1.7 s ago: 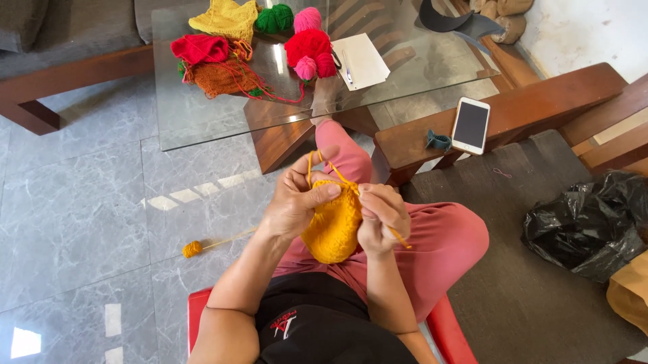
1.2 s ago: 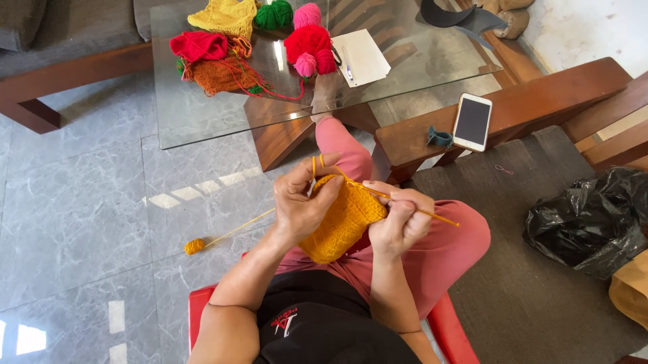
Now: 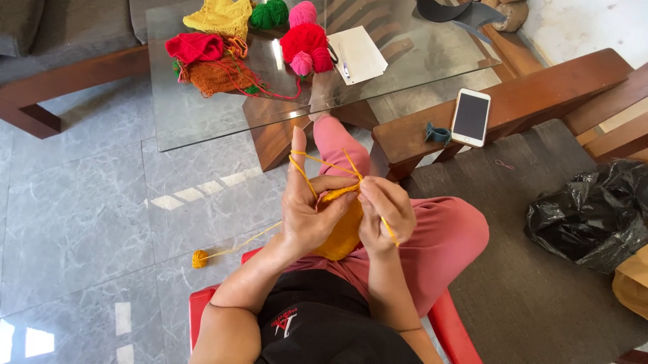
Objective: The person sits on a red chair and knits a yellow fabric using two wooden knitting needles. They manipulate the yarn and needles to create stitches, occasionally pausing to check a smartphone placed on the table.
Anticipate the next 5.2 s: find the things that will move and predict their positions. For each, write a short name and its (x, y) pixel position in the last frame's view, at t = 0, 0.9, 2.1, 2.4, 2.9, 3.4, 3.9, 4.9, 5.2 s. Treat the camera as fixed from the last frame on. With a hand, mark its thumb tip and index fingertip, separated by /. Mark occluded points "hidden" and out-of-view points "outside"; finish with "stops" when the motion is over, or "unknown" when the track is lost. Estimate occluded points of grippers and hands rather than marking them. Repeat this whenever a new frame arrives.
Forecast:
yellow crocheted fabric: (339, 229) (337, 226) (333, 224) (326, 224) stops
orange crochet hook: (372, 198) (409, 202) (393, 209) (398, 210) (400, 215) (416, 205) (408, 200) (398, 203) (388, 200)
left hand: (350, 197)/(295, 138) (340, 193)/(308, 131) (343, 193)/(299, 127) (336, 193)/(308, 129) (344, 202)/(326, 130) (340, 196)/(329, 145) (339, 191)/(337, 174) (342, 196)/(340, 174) (347, 202)/(335, 154)
right hand: (360, 193)/(363, 187) (420, 202)/(401, 201) (387, 211)/(376, 196) (401, 214)/(385, 202) (396, 216)/(381, 205) (430, 210)/(412, 202) (414, 203)/(399, 193) (400, 205)/(386, 193) (394, 205)/(380, 194)

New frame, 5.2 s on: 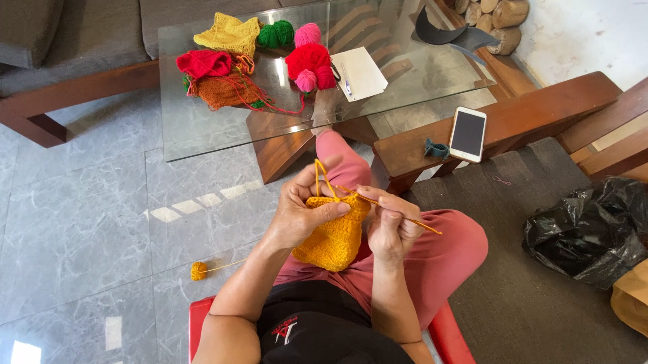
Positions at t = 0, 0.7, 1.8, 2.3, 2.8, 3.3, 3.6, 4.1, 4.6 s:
orange crochet hook: (390, 209) (393, 220) (387, 209) (399, 207) (403, 203) (385, 222) (400, 214) (401, 213) (367, 211)
left hand: (350, 211)/(338, 165) (347, 201)/(306, 142) (303, 191)/(320, 191) (359, 206)/(330, 144) (347, 203)/(330, 150) (348, 199)/(320, 146) (348, 203)/(334, 157) (352, 207)/(336, 167) (353, 203)/(332, 154)
right hand: (396, 214)/(381, 203) (388, 218)/(379, 211) (386, 210)/(379, 198) (393, 205)/(389, 195) (418, 203)/(400, 202) (370, 216)/(368, 203) (405, 221)/(385, 210) (407, 213)/(388, 205) (355, 210)/(357, 199)

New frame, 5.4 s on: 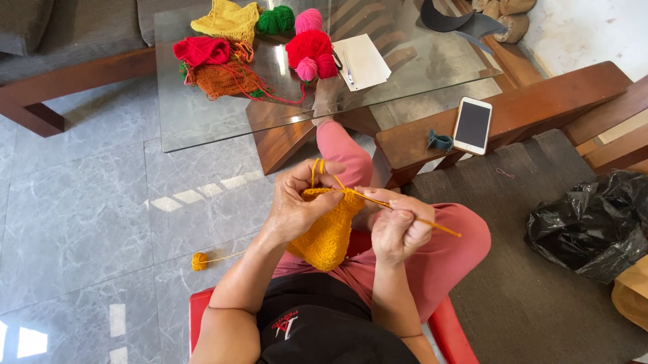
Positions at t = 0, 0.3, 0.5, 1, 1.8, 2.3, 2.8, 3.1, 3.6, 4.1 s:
yellow crocheted fabric: (327, 231) (328, 232) (335, 231) (338, 227) (338, 229) (329, 231) (326, 234) (334, 233) (340, 237) (337, 232)
orange crochet hook: (404, 211) (408, 205) (402, 200) (403, 197) (401, 199) (409, 218) (407, 209) (392, 202) (375, 206) (384, 200)
left hand: (345, 195)/(342, 168) (343, 196)/(342, 176) (352, 198)/(343, 177) (336, 183)/(311, 128) (353, 202)/(338, 145) (342, 202)/(332, 147) (340, 202)/(336, 157) (352, 205)/(340, 158) (363, 202)/(343, 155) (355, 199)/(342, 160)
right hand: (402, 211)/(388, 205) (423, 207)/(404, 204) (418, 203)/(401, 198) (416, 197)/(400, 195) (410, 200)/(394, 196) (408, 216)/(391, 209) (417, 210)/(397, 206) (393, 202)/(378, 198) (363, 202)/(366, 192) (389, 202)/(377, 192)

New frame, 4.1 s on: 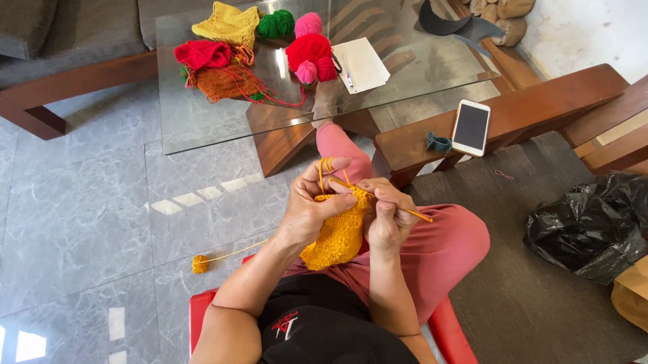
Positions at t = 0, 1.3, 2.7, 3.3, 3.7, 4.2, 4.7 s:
yellow crocheted fabric: (337, 233) (321, 237) (336, 241) (363, 230) (363, 235) (349, 229) (352, 228)
orange crochet hook: (384, 201) (403, 219) (384, 205) (410, 197) (407, 204) (386, 211) (407, 196)
small yellow yarn ball: (200, 264) (200, 264) (200, 264) (201, 261) (206, 262) (223, 275) hidden
left hand: (355, 200)/(342, 162) (343, 213)/(342, 172) (358, 216)/(350, 184) (302, 207)/(300, 213) (326, 186)/(315, 195) (358, 193)/(310, 129) (350, 199)/(330, 142)
right hand: (388, 203)/(377, 193) (407, 226)/(394, 217) (387, 208)/(366, 201) (428, 193)/(411, 195) (424, 197)/(408, 201) (375, 195)/(371, 187) (429, 196)/(411, 194)

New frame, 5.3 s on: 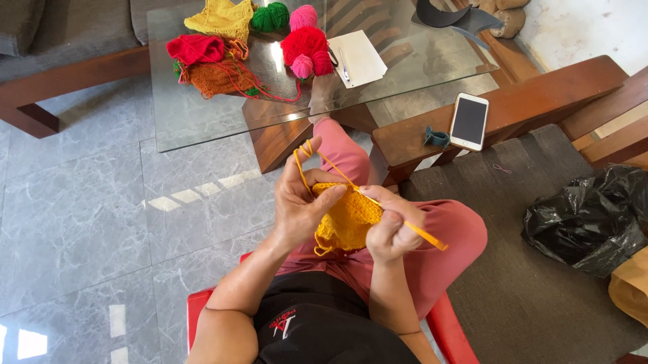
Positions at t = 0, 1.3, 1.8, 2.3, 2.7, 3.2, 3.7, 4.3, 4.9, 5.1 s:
yellow crocheted fabric: (346, 218) (345, 233) (338, 228) (333, 227) (340, 229) (358, 225) (352, 229) (335, 230) stops
orange crochet hook: (400, 219) (381, 201) (378, 203) (389, 219) (403, 207) (409, 190) (392, 208) (396, 208) (406, 215) (408, 212)
left hand: (344, 189)/(315, 138) (356, 203)/(335, 154) (343, 192)/(325, 145) (336, 189)/(327, 154) (343, 194)/(337, 162) (319, 184)/(310, 198) (366, 197)/(303, 123) (345, 199)/(297, 125) (334, 195)/(314, 135) (337, 195)/(318, 136)
right hand: (389, 202)/(380, 196) (381, 198)/(371, 192) (372, 202)/(362, 188) (386, 219)/(378, 209) (413, 209)/(397, 206) (425, 188)/(412, 190) (389, 206)/(380, 198) (403, 213)/(387, 202) (416, 219)/(400, 211) (422, 215)/(403, 208)

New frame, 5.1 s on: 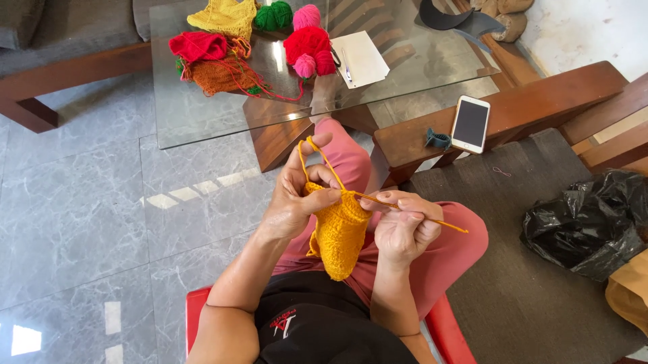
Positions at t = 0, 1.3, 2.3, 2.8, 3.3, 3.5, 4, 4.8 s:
yellow crocheted fabric: (338, 230) (327, 240) (360, 237) (366, 258) (364, 259) (361, 264) (373, 265) (337, 206)
orange crochet hook: (410, 212) (399, 202) (408, 198) (422, 243) (416, 243) (415, 251) (436, 241) (368, 172)
left hand: (340, 195)/(322, 135) (339, 205)/(340, 159) (338, 215)/(326, 154) outside/(375, 349) (334, 341)/(378, 312) (337, 318)/(376, 289) (328, 282)/(361, 253) (345, 171)/(307, 112)
right hand: (424, 216)/(406, 209) (408, 201)/(399, 197) (421, 197)/(399, 196) (443, 241)/(421, 245) (433, 242)/(410, 243) (433, 251)/(410, 254) (432, 249)/(410, 248) (364, 171)/(357, 151)

